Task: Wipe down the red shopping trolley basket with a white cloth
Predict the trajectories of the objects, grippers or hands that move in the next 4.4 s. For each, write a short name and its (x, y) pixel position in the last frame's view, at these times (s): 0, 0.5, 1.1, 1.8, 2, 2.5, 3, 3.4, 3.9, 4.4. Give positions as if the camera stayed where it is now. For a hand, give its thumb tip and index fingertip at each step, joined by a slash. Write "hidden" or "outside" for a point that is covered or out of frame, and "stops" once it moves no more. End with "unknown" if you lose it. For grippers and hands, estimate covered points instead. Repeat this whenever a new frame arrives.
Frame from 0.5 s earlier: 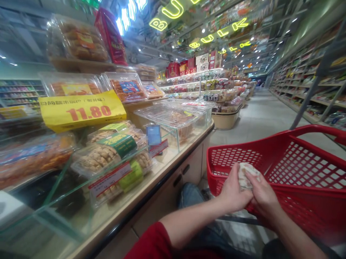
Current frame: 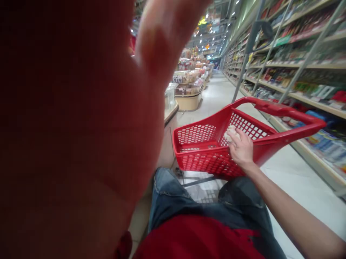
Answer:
white cloth: (231, 134) (222, 141) (211, 142) (256, 127) (241, 134) (236, 132) (253, 129) (246, 131) (216, 136) (203, 139)
red shopping trolley: (227, 144) (237, 140) (222, 141) (224, 137) (223, 141) (221, 140) (224, 139) (224, 138) (223, 137) (226, 136)
right hand: (231, 142)/(228, 133) (224, 149)/(218, 140) (215, 147)/(208, 141) (256, 137)/(252, 128) (248, 140)/(242, 132) (242, 138)/(234, 132) (256, 137)/(248, 131) (250, 140)/(239, 132) (225, 146)/(214, 138) (209, 146)/(203, 139)

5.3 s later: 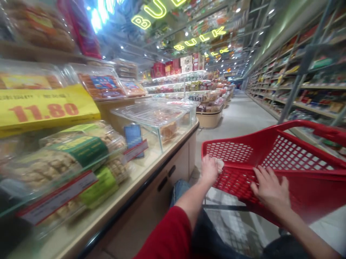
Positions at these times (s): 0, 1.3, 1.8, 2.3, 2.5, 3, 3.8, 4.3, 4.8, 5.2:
white cloth: (219, 165) (223, 161) (229, 163) (246, 162) (277, 162) outside (324, 194) (285, 180) (254, 172) (222, 180)
red shopping trolley: (262, 169) (261, 163) (257, 164) (256, 164) (254, 164) (255, 164) (257, 164) (262, 165) (263, 167) (268, 167)
left hand: (220, 164)/(219, 163) (218, 166)/(224, 159) (223, 166)/(226, 158) (211, 171)/(211, 157) (212, 171)/(213, 157) (211, 169)/(212, 155) (210, 170)/(209, 156) (210, 171)/(211, 157) (210, 173)/(209, 157) (217, 182)/(214, 174)
right hand: (256, 180)/(254, 168) (244, 176)/(239, 164) (242, 174)/(240, 160) (252, 170)/(243, 161) (274, 172)/(273, 160) (343, 173)/(331, 159) (324, 209)/(313, 190) (279, 187)/(273, 175) (252, 181)/(244, 171) (232, 180)/(228, 169)

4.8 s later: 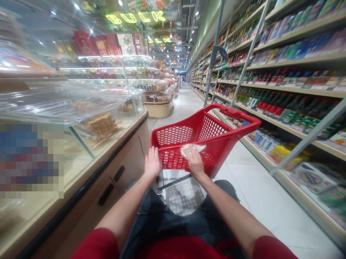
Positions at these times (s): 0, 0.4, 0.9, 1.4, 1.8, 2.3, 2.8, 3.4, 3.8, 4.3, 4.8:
white cloth: (191, 150) (170, 166) (158, 165) (163, 172) (173, 154) (179, 166) (185, 146) (199, 147) (206, 152) (216, 156) (222, 151)
left hand: (159, 163)/(156, 148) (165, 169)/(163, 162) (154, 160)/(163, 164) (160, 176)/(159, 172) (166, 176)/(167, 168) (179, 162)/(179, 162) (176, 166)/(175, 163) (185, 169)/(189, 158) (192, 169)/(196, 156) (198, 166)/(201, 153) (200, 163)/(203, 150)
right hand: (191, 158)/(185, 151) (177, 162)/(173, 154) (161, 172)/(156, 166) (166, 171)/(161, 168) (176, 162)/(170, 157) (184, 166)/(183, 155) (186, 157)/(180, 150) (200, 154)/(195, 147) (208, 157)/(203, 149) (219, 155)/(214, 146) (225, 156)/(221, 147)

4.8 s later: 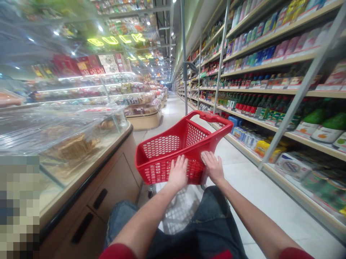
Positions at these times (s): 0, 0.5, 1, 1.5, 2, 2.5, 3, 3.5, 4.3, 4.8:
white cloth: (204, 157) (192, 141) (187, 147) (170, 154) (175, 153) (174, 162) (187, 158) (186, 162) (174, 163) (171, 163)
red shopping trolley: (178, 151) (177, 150) (178, 153) (177, 151) (176, 150) (178, 147) (179, 147) (173, 145) (167, 146) (167, 145)
left hand: (184, 173)/(186, 159) (162, 173)/(162, 158) (154, 178)/(152, 162) (149, 181)/(147, 165) (157, 182)/(155, 168) (162, 180)/(163, 166) (165, 176)/(167, 163) (159, 179)/(160, 163) (155, 178)/(156, 164) (153, 178)/(153, 161)
right hand: (208, 161)/(203, 153) (196, 147)/(190, 140) (190, 152)/(185, 145) (175, 159)/(169, 151) (179, 156)/(173, 150) (181, 167)/(173, 159) (190, 164)/(186, 155) (188, 168)/(183, 159) (177, 167)/(172, 159) (174, 169)/(168, 160)

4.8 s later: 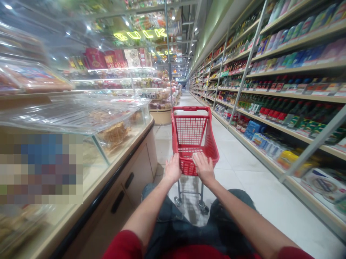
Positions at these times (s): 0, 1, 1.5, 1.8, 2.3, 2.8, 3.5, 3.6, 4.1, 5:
white cloth: (195, 158) (198, 159) (208, 159) (201, 158) (202, 158) (193, 158) (197, 157) (204, 157) (204, 158) (204, 175)
red shopping trolley: (194, 141) (195, 141) (195, 141) (196, 141) (197, 141) (196, 141) (197, 140) (198, 140) (198, 140) (201, 140)
left hand: (178, 170)/(178, 154) (182, 171)/(184, 157) (184, 172)/(187, 158) (187, 172)/(189, 159) (186, 171)/(189, 158) (185, 171)/(185, 157) (181, 173)/(182, 157) (182, 173)/(184, 158) (182, 174)/(185, 158) (194, 186)/(198, 171)
right hand: (198, 164)/(193, 156) (200, 163)/(196, 155) (210, 164)/(207, 155) (207, 165)/(202, 156) (206, 165)/(202, 156) (198, 165)/(192, 157) (201, 165)/(195, 156) (204, 164)/(200, 155) (204, 163)/(199, 155) (209, 180)/(203, 173)

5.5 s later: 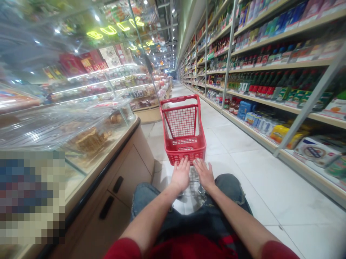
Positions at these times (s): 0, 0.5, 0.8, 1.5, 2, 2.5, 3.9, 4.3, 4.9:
white cloth: (195, 165) (191, 150) (194, 151) (205, 143) (198, 149) (205, 149) (203, 143) (177, 146) (170, 142)
red shopping trolley: (184, 132) (181, 134) (180, 134) (175, 136) (171, 137) (175, 137) (190, 148) (184, 150) (177, 146)
left hand: (186, 177)/(190, 162) (171, 165)/(173, 151) (171, 165)/(172, 153) (186, 169)/(189, 155) (189, 166)/(189, 149) (181, 155)/(185, 142) (165, 154)/(165, 139) (160, 157)/(159, 141) (171, 149)/(172, 140)
right hand: (200, 170)/(193, 163) (193, 157)/(188, 149) (196, 155)/(192, 149) (209, 148)/(202, 142) (202, 155)/(196, 148) (209, 154)/(203, 146) (202, 147)/(201, 137) (182, 150)/(179, 141) (173, 154)/(169, 142)

